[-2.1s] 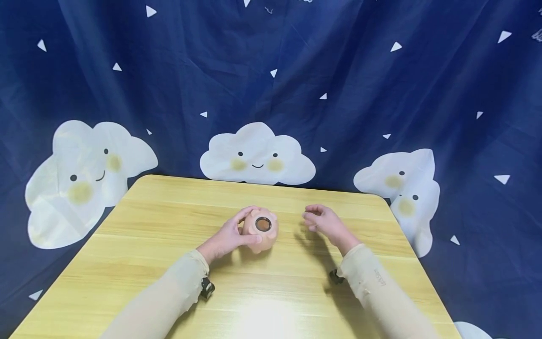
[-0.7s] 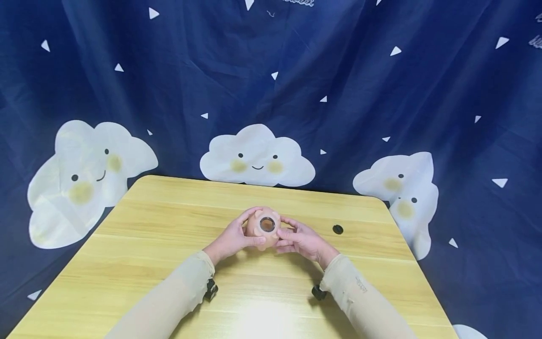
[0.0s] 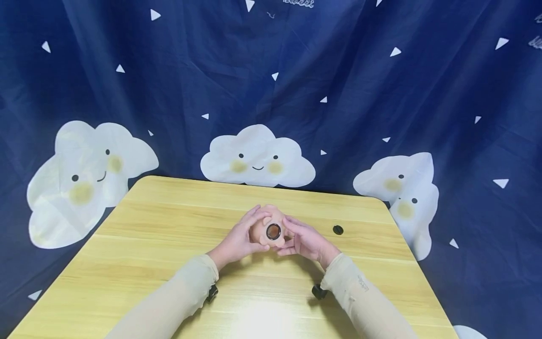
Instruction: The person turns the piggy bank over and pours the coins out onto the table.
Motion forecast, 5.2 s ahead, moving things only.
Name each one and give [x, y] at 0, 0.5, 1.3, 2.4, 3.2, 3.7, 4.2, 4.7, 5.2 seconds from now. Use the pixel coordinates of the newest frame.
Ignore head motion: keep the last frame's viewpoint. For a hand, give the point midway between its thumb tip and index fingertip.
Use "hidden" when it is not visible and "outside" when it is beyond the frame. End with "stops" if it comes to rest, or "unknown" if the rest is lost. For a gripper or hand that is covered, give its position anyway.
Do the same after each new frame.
left hand: [269, 233] [271, 230] [260, 214] [262, 218] [262, 225] [262, 216] [263, 219] [257, 213] [257, 217]

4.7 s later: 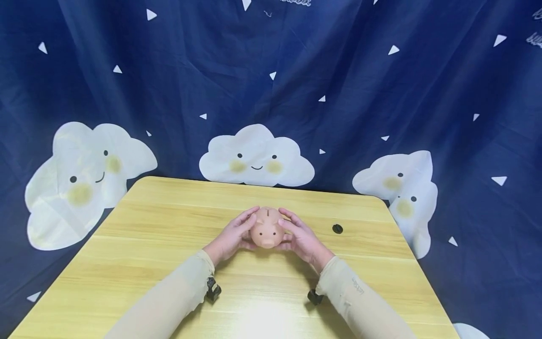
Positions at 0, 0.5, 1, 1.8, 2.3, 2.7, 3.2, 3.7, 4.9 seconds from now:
pink piggy bank: [267, 228] [268, 230] [267, 230] [267, 230] [268, 230] [271, 220] [267, 230] [269, 213] [267, 229]

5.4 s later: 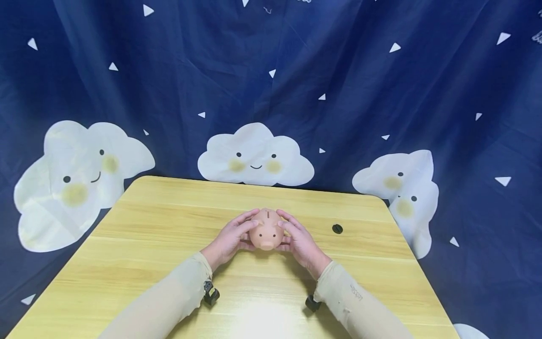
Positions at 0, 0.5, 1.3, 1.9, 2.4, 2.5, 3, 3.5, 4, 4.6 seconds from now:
pink piggy bank: [267, 230] [267, 231] [267, 227] [267, 232] [267, 232] [267, 232] [267, 232] [271, 211] [268, 231] [269, 231]
right hand: [276, 217] [276, 218] [278, 216] [278, 220] [277, 220] [277, 220] [277, 219] [283, 209] [278, 218] [280, 220]

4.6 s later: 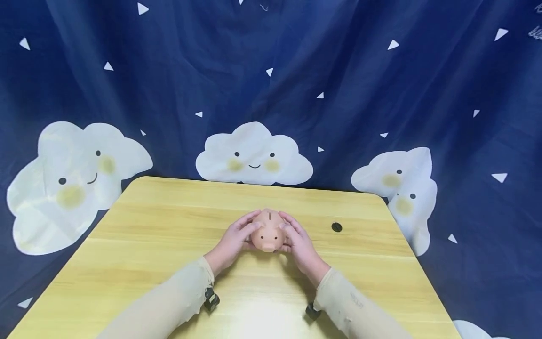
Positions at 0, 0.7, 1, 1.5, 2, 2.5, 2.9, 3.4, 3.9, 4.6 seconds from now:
pink piggy bank: [268, 231] [268, 233] [268, 233] [267, 233] [273, 215] [268, 230] [271, 229] [270, 230] [270, 235] [271, 222]
left hand: [258, 218] [258, 219] [257, 220] [257, 219] [261, 211] [258, 214] [262, 215] [260, 213] [260, 220] [261, 206]
right hand: [279, 219] [278, 220] [278, 220] [278, 220] [284, 212] [279, 214] [282, 216] [282, 214] [282, 222] [282, 208]

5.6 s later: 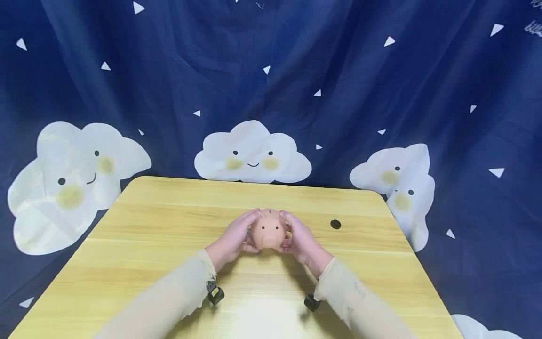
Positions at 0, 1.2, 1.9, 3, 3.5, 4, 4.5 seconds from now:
pink piggy bank: [268, 230] [269, 222] [269, 210] [270, 218] [267, 229] stops
left hand: [257, 212] [258, 210] [257, 195] [259, 202] [256, 217] [259, 210] [258, 210]
right hand: [277, 214] [280, 210] [280, 195] [281, 203] [279, 217] [276, 214] [275, 213]

